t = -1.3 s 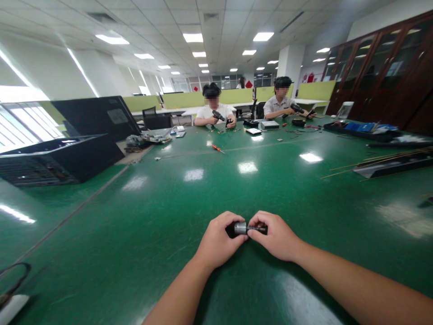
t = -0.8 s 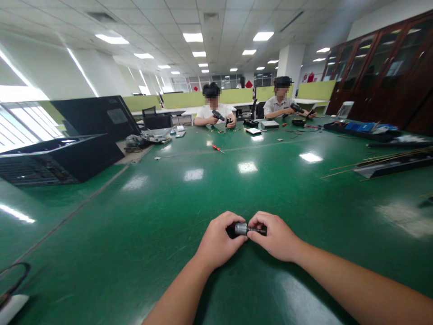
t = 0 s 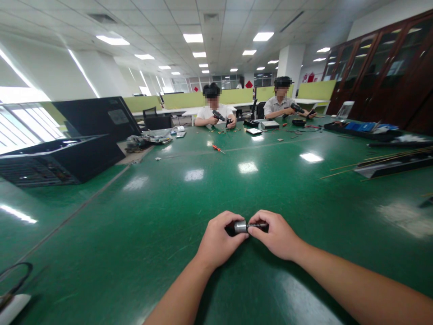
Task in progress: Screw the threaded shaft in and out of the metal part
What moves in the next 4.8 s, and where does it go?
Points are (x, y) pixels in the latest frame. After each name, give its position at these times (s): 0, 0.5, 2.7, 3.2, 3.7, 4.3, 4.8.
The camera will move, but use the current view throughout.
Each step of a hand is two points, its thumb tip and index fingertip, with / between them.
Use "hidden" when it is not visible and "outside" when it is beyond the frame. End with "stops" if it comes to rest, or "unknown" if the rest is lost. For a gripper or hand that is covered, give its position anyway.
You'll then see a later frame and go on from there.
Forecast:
silver cylindrical metal part with black shaft: (242, 227) (238, 222) hidden hidden (165, 262) (236, 232) (236, 234)
small dark coil spring: (257, 226) hidden hidden hidden hidden (250, 231) (251, 233)
right hand: (251, 229)/(249, 229) (253, 212)/(256, 224) (247, 250)/(248, 269) (243, 267)/(246, 273) (249, 246)/(245, 247) (255, 239)/(245, 221) (249, 238)/(244, 236)

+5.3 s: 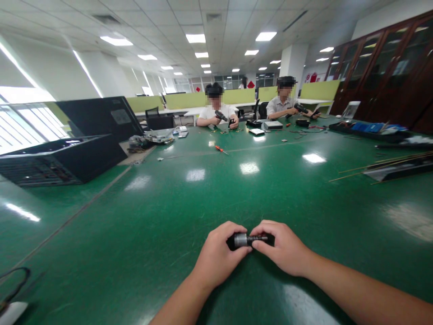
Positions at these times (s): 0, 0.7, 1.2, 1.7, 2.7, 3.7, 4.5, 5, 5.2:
right hand: (255, 244)/(250, 241) (255, 248)/(252, 245) (259, 252)/(251, 245) (254, 245)/(251, 246) (254, 249)/(253, 249) stops

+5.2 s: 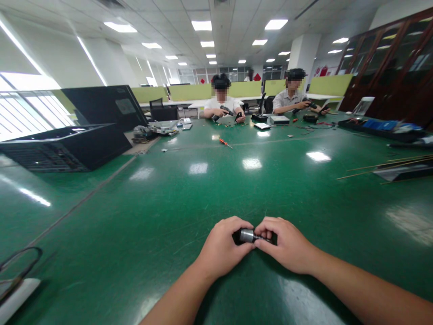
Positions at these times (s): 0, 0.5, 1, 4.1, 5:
silver cylindrical metal part with black shaft: (248, 236) (245, 232) (242, 229) hidden outside
left hand: (255, 244)/(256, 234) (252, 243)/(252, 228) (247, 236)/(245, 222) unknown
right hand: (256, 243)/(257, 241) (257, 230)/(262, 242) (264, 213)/(271, 232) (250, 274)/(251, 271) (265, 207)/(274, 227)

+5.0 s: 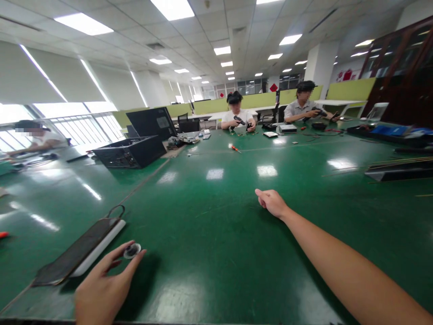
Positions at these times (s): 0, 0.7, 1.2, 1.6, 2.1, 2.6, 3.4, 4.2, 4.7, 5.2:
silver cylindrical metal part with black shaft: (132, 251) (223, 205) (226, 209) (225, 207) (223, 207) (222, 205) (219, 203) (148, 249) stops
small dark coil spring: hidden (232, 206) (237, 210) (236, 207) (236, 207) (237, 203) (238, 200) (229, 223) (219, 248) (216, 239)
left hand: (141, 249)/(133, 242) (226, 210)/(227, 203) (229, 212)/(231, 205) (228, 211)/(230, 204) (227, 210)/(228, 203) (226, 210)/(227, 202) (224, 208)/(224, 200) (156, 251)/(152, 241) (218, 255)/(221, 235) (215, 241)/(218, 231)
right hand: (256, 191)/(262, 206) (233, 215)/(229, 201) (233, 217)/(233, 214) (232, 213)/(233, 214) (233, 212)/(233, 212) (232, 206)/(234, 209) (234, 202)/(235, 204) (235, 194)/(241, 203) (219, 248)/(223, 258) (219, 239)/(221, 256)

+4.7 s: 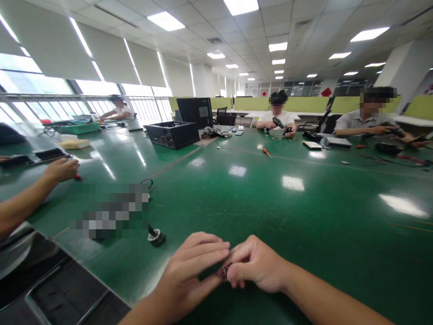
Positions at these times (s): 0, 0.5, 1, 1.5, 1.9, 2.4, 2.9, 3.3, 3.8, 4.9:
silver cylindrical metal part with black shaft: (155, 237) (155, 237) (155, 237) (155, 237) (173, 225) (237, 214) (238, 216) (239, 218) (238, 219) (237, 215)
small dark coil spring: (225, 270) (223, 257) (141, 220) (147, 227) (170, 220) (247, 214) (251, 222) (251, 223) (251, 223) (248, 218)
left hand: (221, 277)/(231, 258) (222, 259)/(229, 250) (147, 222)/(144, 219) (159, 230)/(157, 229) (181, 233)/(179, 214) (244, 223)/(247, 211) (242, 227)/(246, 215) (243, 229)/(246, 217) (242, 228)/(246, 216) (241, 224)/(243, 212)
right hand: (225, 273)/(227, 284) (228, 260)/(225, 277) (226, 265)/(220, 264) (226, 273)/(219, 265) (234, 244)/(229, 236) (258, 226)/(253, 207) (250, 227)/(247, 222) (250, 226)/(249, 225) (251, 227)/(250, 227) (252, 220)/(250, 222)

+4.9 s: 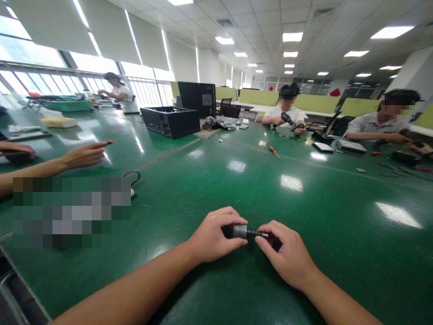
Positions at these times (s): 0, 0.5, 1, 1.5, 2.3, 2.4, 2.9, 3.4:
silver cylindrical metal part with black shaft: (242, 232) (240, 230) (239, 228) (238, 226) (237, 225) (234, 226) (192, 237) (115, 269)
small dark coil spring: (254, 234) (255, 232) (256, 230) (261, 229) hidden hidden hidden hidden
left hand: (246, 242)/(249, 227) (245, 241)/(248, 226) (243, 238)/(246, 224) (241, 236)/(244, 223) (240, 236)/(237, 223) (236, 236)/(238, 224) (198, 245)/(198, 234) (143, 268)/(138, 229)
right hand: (260, 238)/(257, 240) (261, 237)/(258, 236) (262, 237)/(258, 234) (262, 234)/(260, 233) (269, 231)/(282, 248) (271, 230)/(282, 247) (264, 234)/(279, 250) (262, 238)/(265, 256)

